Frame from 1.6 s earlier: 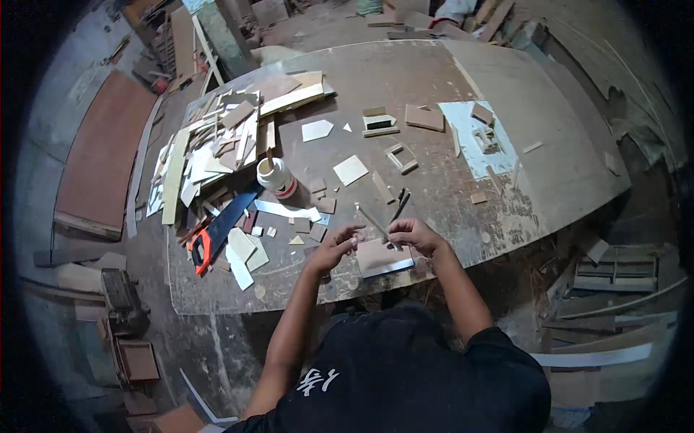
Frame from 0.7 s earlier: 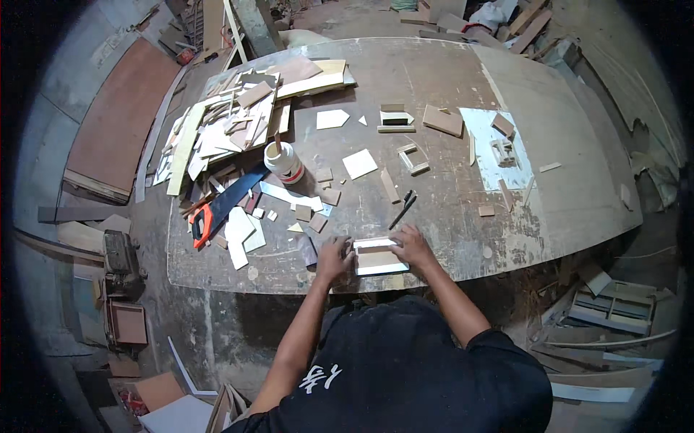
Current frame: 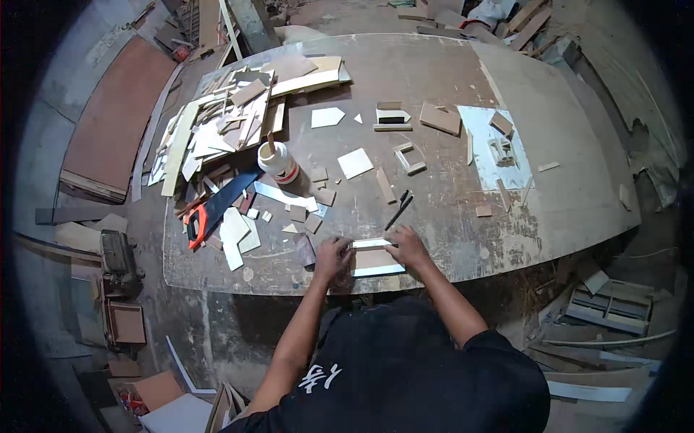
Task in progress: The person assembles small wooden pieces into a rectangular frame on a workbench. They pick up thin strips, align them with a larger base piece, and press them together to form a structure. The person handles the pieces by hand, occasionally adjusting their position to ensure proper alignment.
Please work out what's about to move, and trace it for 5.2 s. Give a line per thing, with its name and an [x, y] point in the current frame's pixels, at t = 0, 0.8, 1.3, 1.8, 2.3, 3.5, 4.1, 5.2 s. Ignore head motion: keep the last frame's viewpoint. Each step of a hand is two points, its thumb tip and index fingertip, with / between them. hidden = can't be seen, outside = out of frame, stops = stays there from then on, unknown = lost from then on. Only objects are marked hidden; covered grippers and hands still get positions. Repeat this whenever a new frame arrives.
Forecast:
right hand: [388, 247]/[387, 237] [402, 247]/[403, 234] [402, 246]/[404, 236] [403, 245]/[404, 237] [402, 247]/[402, 238] [402, 243]/[403, 235] [406, 239]/[408, 237] [402, 243]/[404, 241]

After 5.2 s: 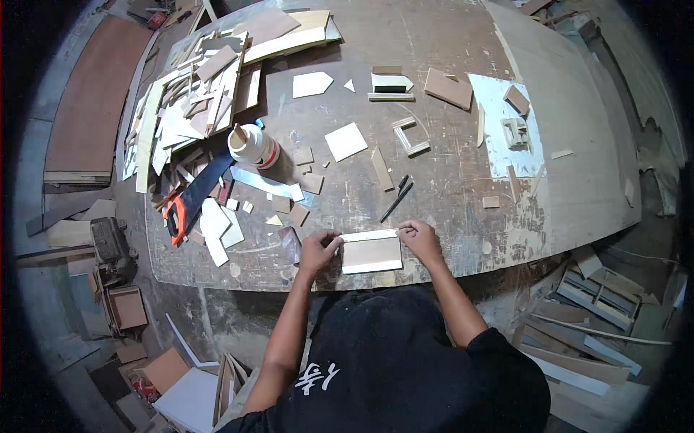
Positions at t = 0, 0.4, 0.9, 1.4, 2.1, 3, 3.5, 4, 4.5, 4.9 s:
left hand: [340, 240]/[337, 236] [338, 238]/[337, 235] [339, 238]/[337, 235] [339, 239]/[334, 234] [341, 237]/[333, 229] [341, 236]/[331, 226] [340, 236]/[329, 224] [341, 233]/[328, 221] stops

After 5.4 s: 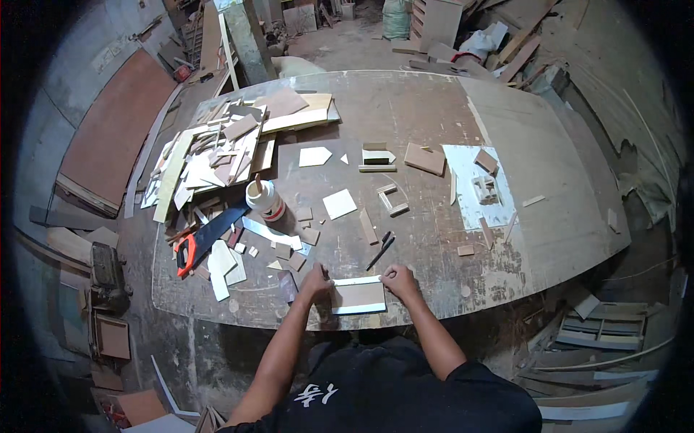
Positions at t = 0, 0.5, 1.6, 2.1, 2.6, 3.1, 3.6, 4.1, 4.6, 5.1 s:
rectangular plywood base panel: [358, 296] [358, 296] [358, 296] [358, 296] [360, 291] [360, 283] [355, 284] [340, 280] [321, 263] [333, 265]
thin pale wooden strip: [357, 280] [356, 280] [357, 276] [357, 278] [358, 273] [359, 265] [352, 266] [337, 261] [319, 245] [333, 248]
thin pale wooden strip: [359, 309] [359, 309] [359, 309] [360, 308] [362, 303] [362, 293] [359, 294] [355, 304] stops
left hand: [333, 282]/[321, 270] [333, 283]/[321, 271] [332, 278]/[316, 265] [336, 286]/[316, 279] [341, 289]/[323, 281] [340, 284]/[330, 278] [335, 282]/[334, 281] [321, 278]/[323, 279] [303, 266]/[303, 257] [312, 271]/[313, 261]
right hand: [381, 278]/[387, 278] [380, 278]/[386, 278] [381, 273]/[389, 268] [379, 286]/[388, 276] [381, 287]/[390, 272] [380, 279]/[391, 264] [376, 280]/[386, 262] [372, 274]/[377, 260] [370, 268]/[373, 255] [353, 261]/[366, 232]

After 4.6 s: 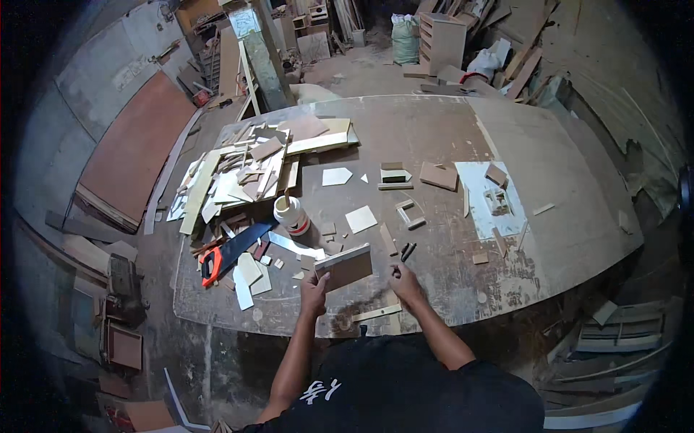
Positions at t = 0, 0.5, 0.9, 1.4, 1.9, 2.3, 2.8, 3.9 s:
rectangular plywood base panel: [346, 270] [359, 269] [368, 263] [366, 267] [351, 270] [342, 268] [340, 276] [327, 267]
thin pale wooden strip: [343, 255] [357, 256] [367, 249] [365, 261] [348, 266] [339, 256] [336, 264] [324, 261]
left hand: [328, 275]/[328, 267] [337, 278]/[338, 269] [350, 268]/[347, 259] [355, 278]/[346, 271] [340, 282]/[329, 273] [332, 272]/[324, 268] [325, 274]/[323, 274] [320, 276]/[310, 269]
right hand: [390, 279]/[394, 266] [376, 268]/[387, 241] [387, 262]/[399, 238] [380, 267]/[394, 238] [359, 264]/[372, 240] [357, 265]/[369, 243] [358, 275]/[377, 253] [315, 307]/[312, 268]

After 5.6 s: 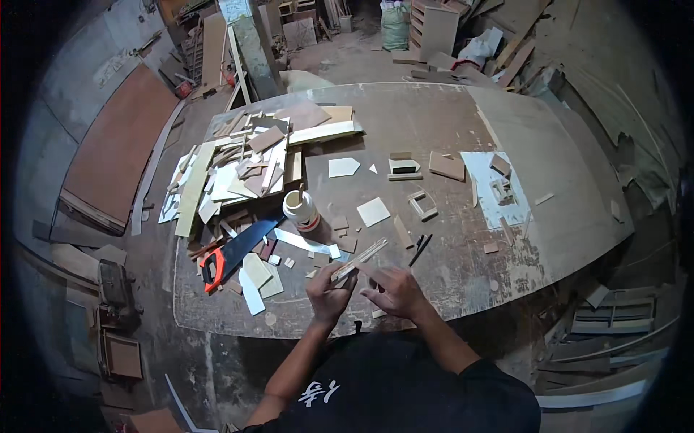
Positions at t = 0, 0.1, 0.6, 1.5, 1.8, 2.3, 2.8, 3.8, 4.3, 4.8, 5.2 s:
thin pale wooden strip: [359, 259] [358, 259] [361, 260] [358, 264] [360, 263] [360, 265] [358, 266] [355, 263] [357, 263] [360, 262] [344, 250]
left hand: [355, 274]/[343, 267] [355, 273]/[343, 268] [356, 274]/[345, 268] [355, 277]/[343, 271] [354, 278]/[345, 272] [355, 278]/[343, 272] [353, 279]/[341, 273] [350, 278]/[338, 272] [352, 280]/[341, 273] [355, 277]/[343, 270] [330, 261]/[332, 261]
right hand: [364, 293]/[362, 263] [379, 278]/[382, 250] [391, 266]/[395, 244] [387, 268]/[392, 244] [378, 281]/[379, 254] [376, 285]/[377, 257] [375, 283]/[380, 254] [363, 290]/[368, 258] [356, 293]/[356, 265] [357, 289]/[357, 266] [390, 267]/[418, 240]

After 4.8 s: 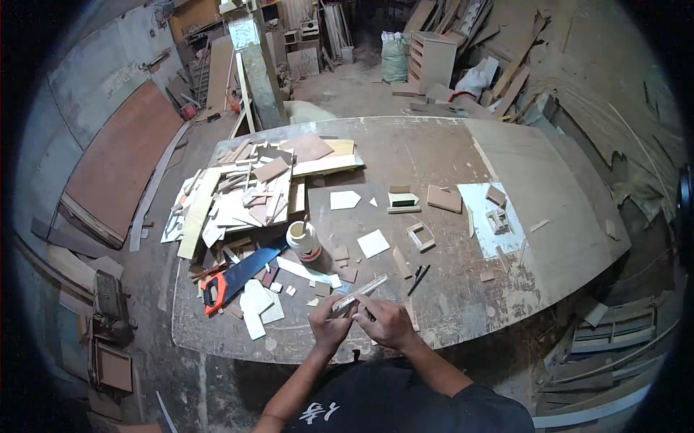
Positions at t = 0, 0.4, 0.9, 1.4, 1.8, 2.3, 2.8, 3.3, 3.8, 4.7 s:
rectangular plywood base panel: [360, 296] [352, 296] [367, 296] [371, 305] [368, 309] [363, 316] [358, 322] [360, 323] [364, 324] [346, 277]
thin pale wooden strip: [360, 291] [344, 281] [354, 282] [355, 298] [348, 302] [342, 310] [344, 312] [346, 313] [346, 313] [336, 290]
left hand: [355, 305]/[344, 299] [332, 291]/[333, 291] [340, 291]/[352, 290] [334, 297]/[355, 301] [350, 309]/[352, 302] [346, 316]/[347, 311] [344, 317]/[346, 314] [344, 318]/[347, 314] [345, 317]/[347, 316] [326, 283]/[331, 281]
right hand: [358, 317]/[358, 295] [389, 297]/[415, 271] [380, 296]/[394, 280] [383, 296]/[395, 279] [377, 303]/[384, 284] [374, 307]/[373, 278] [373, 312]/[355, 284] [374, 313]/[355, 287] [375, 307]/[367, 287] [361, 333]/[364, 299]

